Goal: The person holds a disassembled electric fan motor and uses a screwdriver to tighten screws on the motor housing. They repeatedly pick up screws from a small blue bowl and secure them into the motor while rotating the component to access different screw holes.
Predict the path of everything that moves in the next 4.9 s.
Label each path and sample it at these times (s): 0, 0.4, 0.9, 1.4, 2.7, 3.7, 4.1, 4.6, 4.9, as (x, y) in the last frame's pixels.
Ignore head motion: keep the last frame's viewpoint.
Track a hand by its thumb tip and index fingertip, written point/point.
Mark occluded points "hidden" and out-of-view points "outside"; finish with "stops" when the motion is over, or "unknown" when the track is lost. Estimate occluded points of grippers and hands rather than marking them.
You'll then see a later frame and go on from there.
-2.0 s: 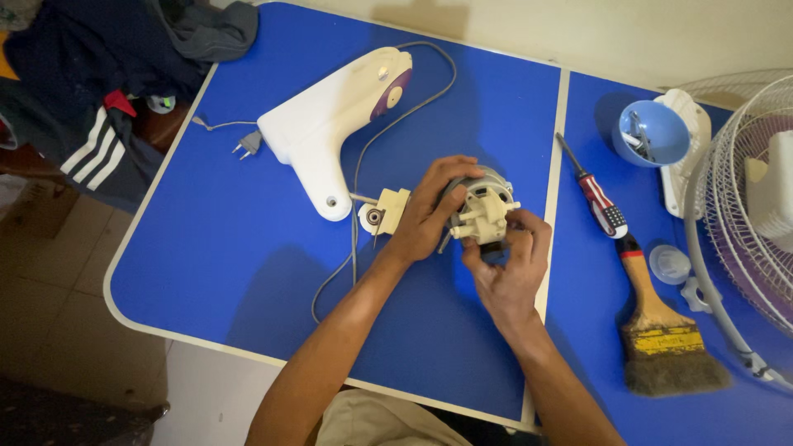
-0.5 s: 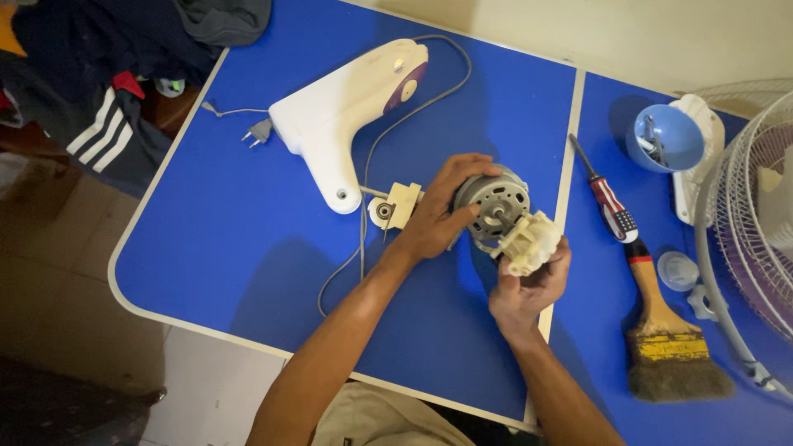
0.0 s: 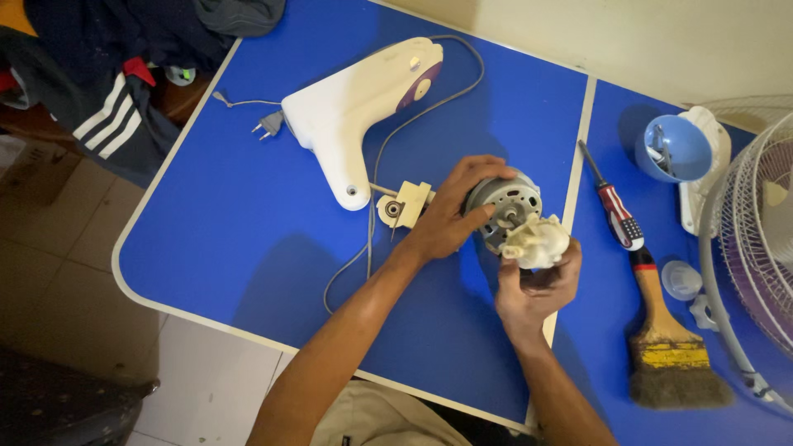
cream plastic gearbox: (537, 242) (525, 226) (517, 222) (519, 220) (518, 223) (512, 219) (504, 216) (496, 212) (495, 213)
left hand: (490, 214)/(510, 175) (491, 212)/(511, 176) (494, 215)/(513, 175) (497, 214)/(512, 177) (494, 212)/(512, 177) (487, 209)/(506, 176) (479, 202)/(497, 171) (474, 196)/(495, 169) (479, 191)/(496, 170)
right hand: (508, 251)/(542, 251) (506, 242)/(530, 234) (499, 237)/(528, 242) (497, 235)/(529, 238) (493, 246)/(552, 229) (494, 241)/(535, 213) (480, 244)/(536, 215) (483, 253)/(581, 219) (483, 257)/(558, 206)

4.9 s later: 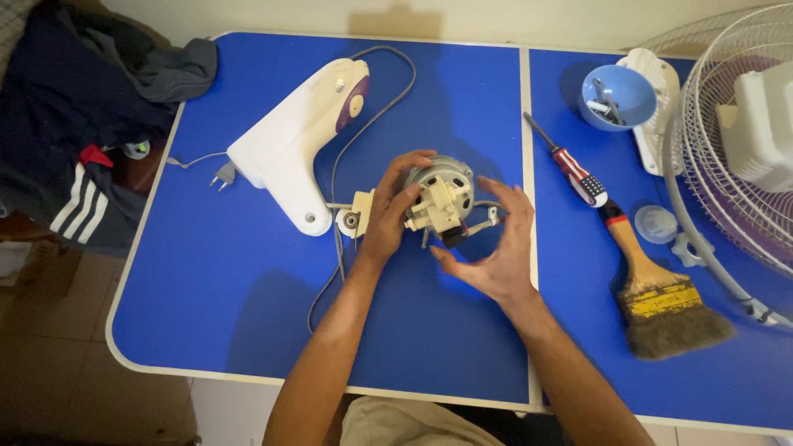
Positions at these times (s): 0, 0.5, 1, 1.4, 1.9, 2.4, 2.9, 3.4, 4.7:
cream plastic gearbox: (437, 206) (438, 206) (440, 204) (441, 207) (423, 194) (423, 208) (427, 204) (430, 204) (441, 206)
left hand: (417, 188)/(428, 165) (418, 187)/(429, 163) (418, 186)/(428, 163) (419, 187)/(431, 164) (397, 181)/(414, 156) (405, 185)/(420, 159) (408, 180)/(421, 160) (413, 182)/(422, 160) (419, 198)/(426, 160)
right hand: (438, 251)/(489, 186) (436, 239)/(469, 194) (432, 242)/(469, 194) (438, 238)/(466, 195) (432, 238)/(448, 180) (427, 244)/(469, 170) (433, 240)/(453, 189) (423, 241)/(480, 173) (436, 229)/(461, 210)

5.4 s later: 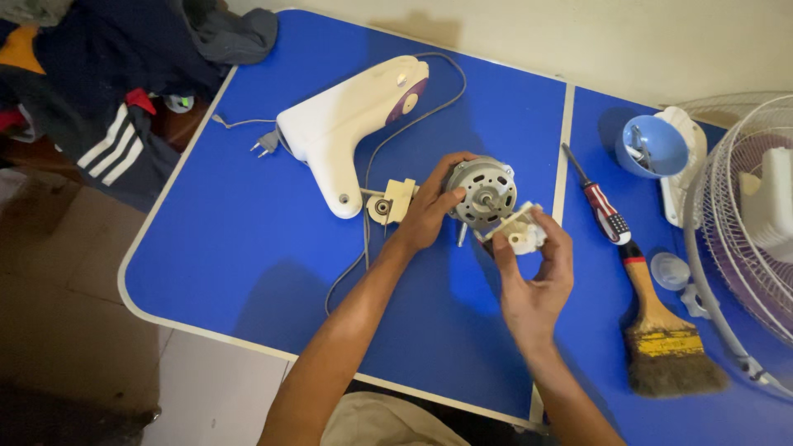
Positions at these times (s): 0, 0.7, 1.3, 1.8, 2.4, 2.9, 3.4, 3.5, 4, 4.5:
cream plastic gearbox: (518, 232) (506, 215) (498, 199) (492, 197) stops
left hand: (464, 192)/(474, 160) (466, 190)/(477, 160) (464, 191)/(480, 160) (476, 222)/(471, 158) (486, 237)/(476, 159) (481, 224)/(467, 160) stops
right hand: (500, 239)/(537, 210) (505, 244)/(520, 193) (495, 211)/(515, 193) (509, 224)/(514, 184) (508, 224)/(518, 200) (498, 227)/(524, 183) (506, 239)/(533, 177) (503, 245)/(525, 183) (504, 257)/(532, 178) (475, 246)/(509, 185)

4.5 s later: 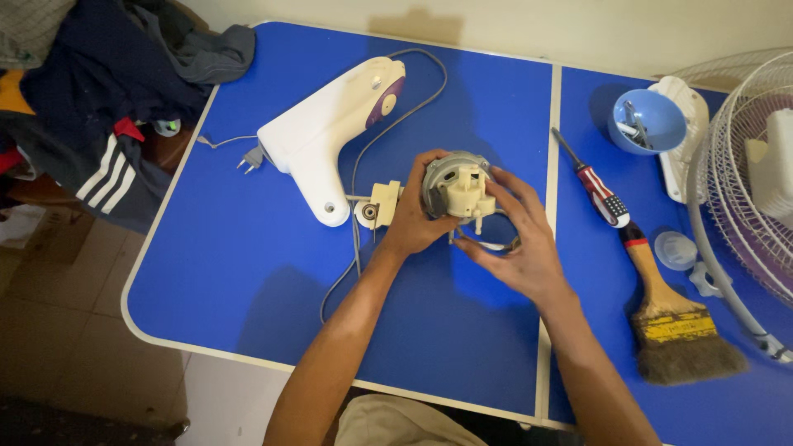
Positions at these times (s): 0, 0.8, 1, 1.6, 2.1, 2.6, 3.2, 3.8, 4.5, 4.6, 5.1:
grey motor cable with white clip: (512, 244) (512, 244) (512, 244) (518, 244) (518, 199) (498, 187) (496, 182) (490, 183) (522, 230) stops
right hand: (459, 246)/(486, 180) (476, 247)/(507, 168) (494, 248)/(510, 171) (501, 269)/(499, 243) (518, 208)/(526, 192) (508, 198)/(502, 183) (511, 194)/(500, 177) (507, 195)/(494, 181) (527, 188)/(530, 162) (561, 165)/(564, 148) (667, 112)/(667, 113)

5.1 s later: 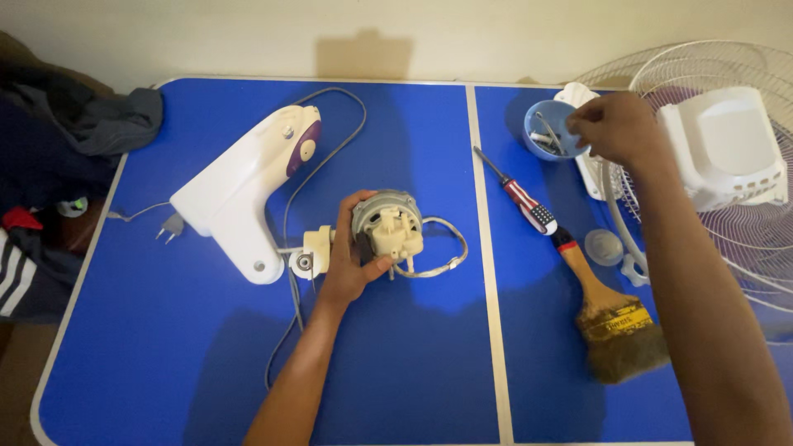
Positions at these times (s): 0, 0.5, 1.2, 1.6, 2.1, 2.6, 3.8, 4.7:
small blue bowl: (555, 130) (555, 130) (555, 130) (555, 130) (555, 130) (555, 130) (534, 129) (430, 176)
small silver screw: hidden hidden hidden hidden (543, 121) hidden (463, 206) (463, 206)
right hand: (574, 125)/(575, 125) (550, 141)/(540, 135) (555, 137)/(546, 135) (550, 144)/(553, 136) (551, 118)/(552, 121) (495, 194)/(494, 196) (527, 153)/(533, 148) (446, 196)/(428, 192)

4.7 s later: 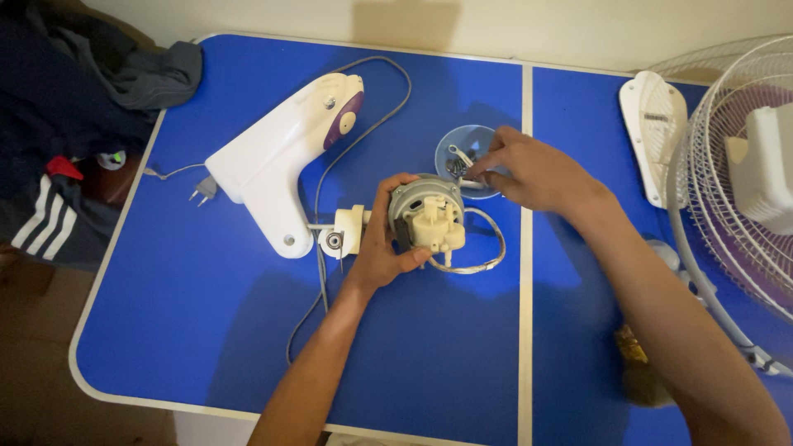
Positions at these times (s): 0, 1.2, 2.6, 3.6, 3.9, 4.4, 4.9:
right hand: (487, 182)/(468, 176) (478, 170)/(467, 169) (487, 150)/(479, 145) (498, 155)/(484, 154) (469, 169)/(475, 145) (489, 141)/(490, 130) (487, 139)/(488, 121)

